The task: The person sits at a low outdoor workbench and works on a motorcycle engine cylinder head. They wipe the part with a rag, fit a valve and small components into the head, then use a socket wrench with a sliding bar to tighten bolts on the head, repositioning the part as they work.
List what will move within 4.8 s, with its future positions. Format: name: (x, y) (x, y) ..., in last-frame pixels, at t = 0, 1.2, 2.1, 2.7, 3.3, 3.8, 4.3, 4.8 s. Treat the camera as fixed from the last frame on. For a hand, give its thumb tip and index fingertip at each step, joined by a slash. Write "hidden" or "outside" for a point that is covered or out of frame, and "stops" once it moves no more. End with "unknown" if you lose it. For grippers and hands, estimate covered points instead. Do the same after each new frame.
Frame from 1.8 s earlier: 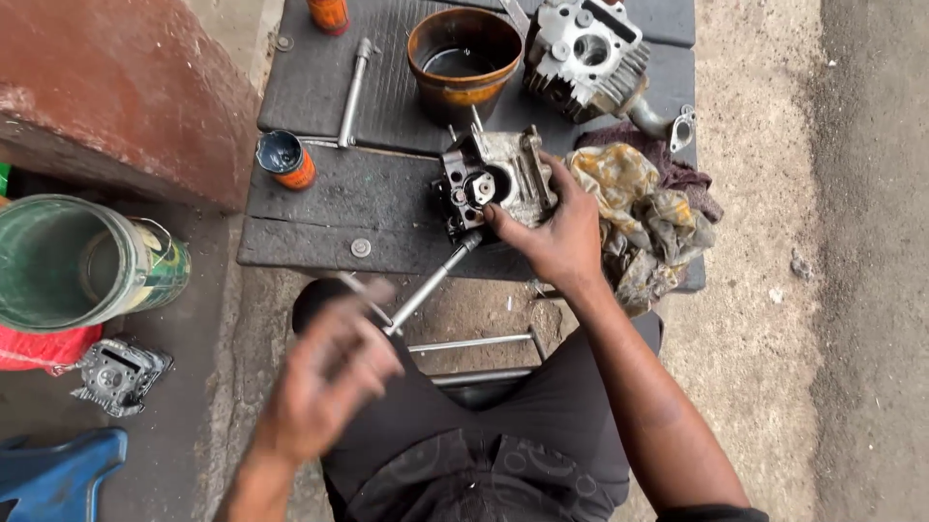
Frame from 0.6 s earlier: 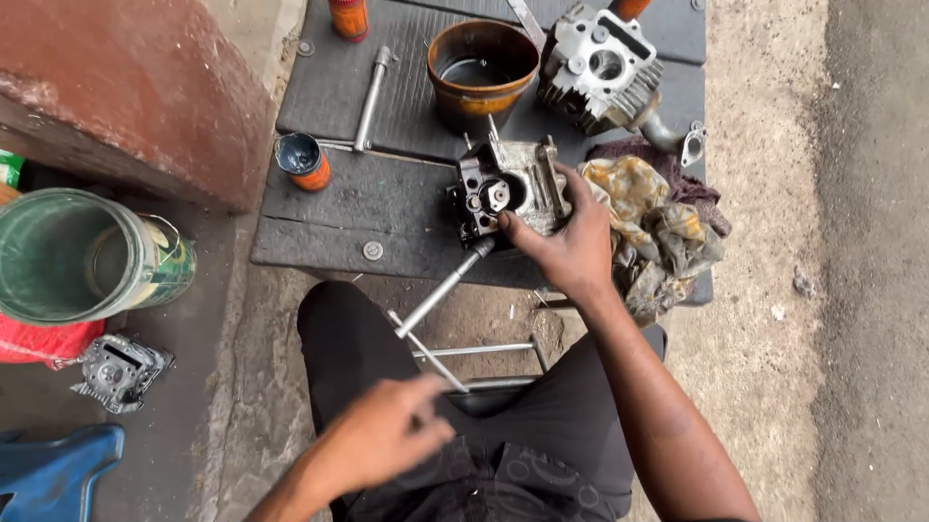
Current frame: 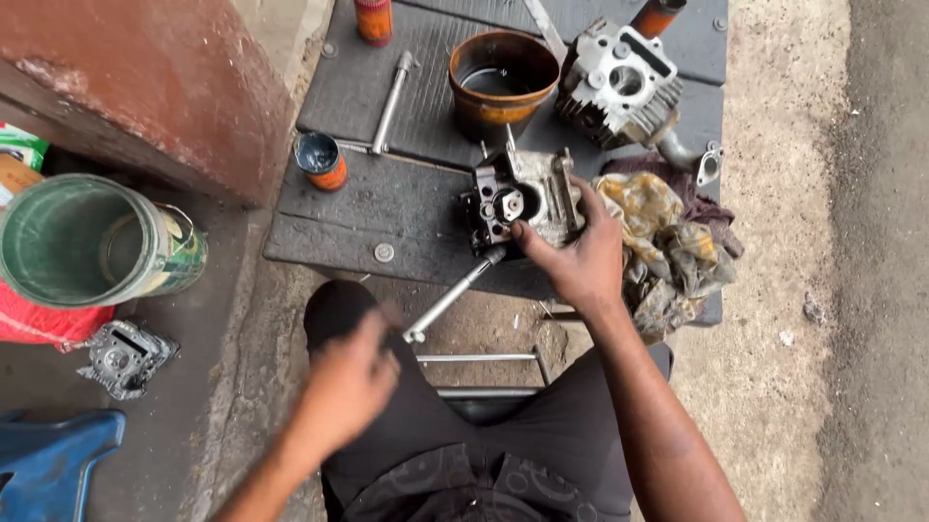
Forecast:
left hand: (394, 352)/(389, 301) (445, 424)/(460, 352) (419, 385)/(427, 345) (399, 358)/(391, 310) (402, 362)/(402, 316) (423, 403)/(425, 360) (429, 414)/(437, 356) (416, 402)/(412, 360)

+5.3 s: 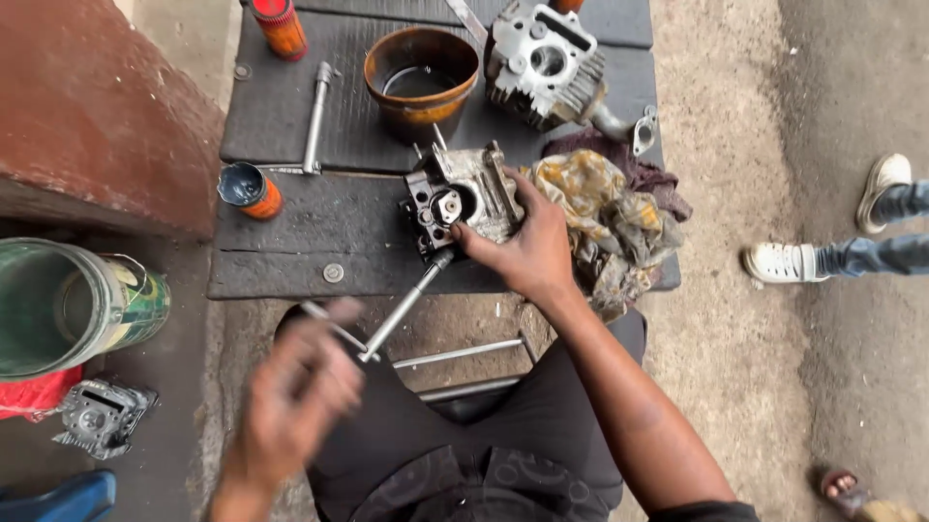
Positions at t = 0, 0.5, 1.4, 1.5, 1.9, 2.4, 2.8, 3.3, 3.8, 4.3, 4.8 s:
grimy engine cylinder head with studs: (462, 197) (466, 191) (454, 204) (450, 201) (439, 227) (436, 238) (431, 224) (436, 229) (433, 217) (451, 198) (464, 191)
long socket wrench with sliding T-bar: (401, 310) (406, 304) (400, 315) (395, 312) (412, 335) (429, 344) (416, 334) (420, 337) (411, 326) (409, 318) (397, 307)
left hand: (376, 391)/(380, 340) (385, 387)/(382, 349) (390, 357)/(354, 321) (395, 347)/(384, 316) (402, 353)/(406, 348) (416, 354)/(438, 367) (408, 360)/(424, 366) (412, 348)/(420, 362) (389, 343)/(422, 366) (411, 353)/(392, 355) (408, 412)/(401, 345)
right hand: (459, 239)/(501, 174) (459, 228)/(511, 160) (448, 243)/(502, 181) (443, 245)/(495, 177) (440, 258)/(476, 178) (438, 281)/(454, 190) (433, 274)/(452, 182) (433, 265)/(459, 179) (435, 258)/(463, 178) (444, 247)/(484, 174) (460, 233)/(528, 187)

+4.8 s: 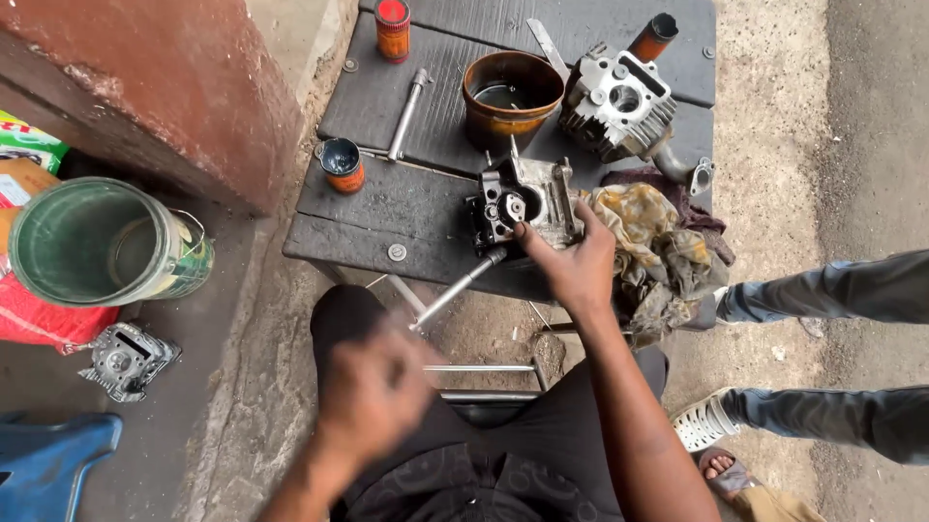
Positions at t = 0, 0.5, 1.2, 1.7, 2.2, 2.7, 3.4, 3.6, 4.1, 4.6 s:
grimy engine cylinder head with studs: (524, 202) (524, 203) (516, 213) (525, 205) (524, 214) (526, 200) (517, 230) (512, 232) (511, 224) (517, 221)
long socket wrench with sliding T-bar: (451, 293) (449, 295) (444, 304) (450, 297) (452, 302) (446, 294) (436, 323) (435, 324) (431, 321) (445, 314)
left hand: (446, 392)/(449, 329) (410, 383)/(411, 344) (440, 417)/(442, 382) (390, 332)/(396, 301) (445, 415)/(458, 375) (395, 352)/(392, 311) (394, 374)/(397, 321) (401, 379)/(415, 331) (407, 393)/(412, 375) (414, 373)/(421, 321)
right hand: (516, 238)/(581, 209) (517, 230)/(577, 203) (509, 240)/(566, 210) (519, 235)/(576, 206) (516, 252)/(554, 213) (516, 241)/(575, 202) (502, 267)/(563, 185) (503, 262)/(564, 195) (506, 250)/(558, 192) (507, 252)/(564, 192)

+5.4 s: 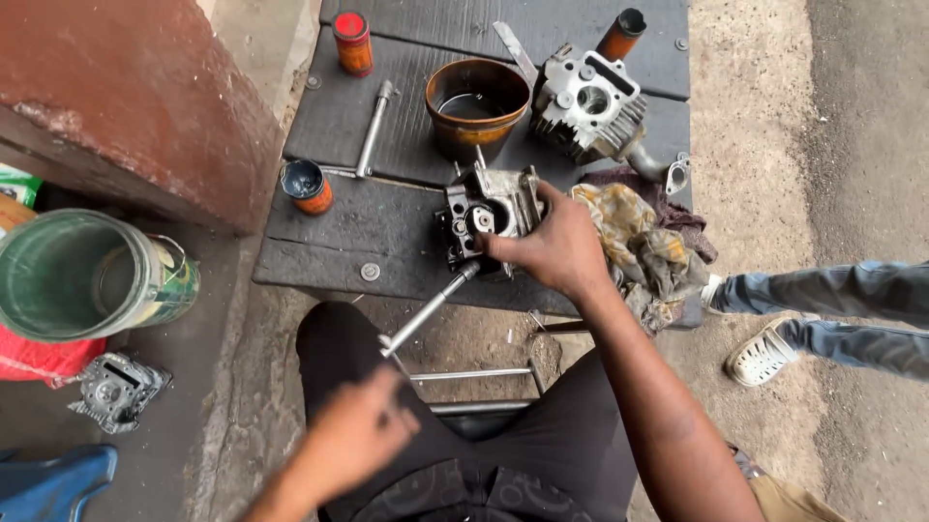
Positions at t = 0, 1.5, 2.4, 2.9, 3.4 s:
left hand: (398, 382)/(398, 332) (392, 382)/(389, 341) (416, 433)/(411, 398) (376, 367)/(381, 328) (430, 456)/(443, 406)

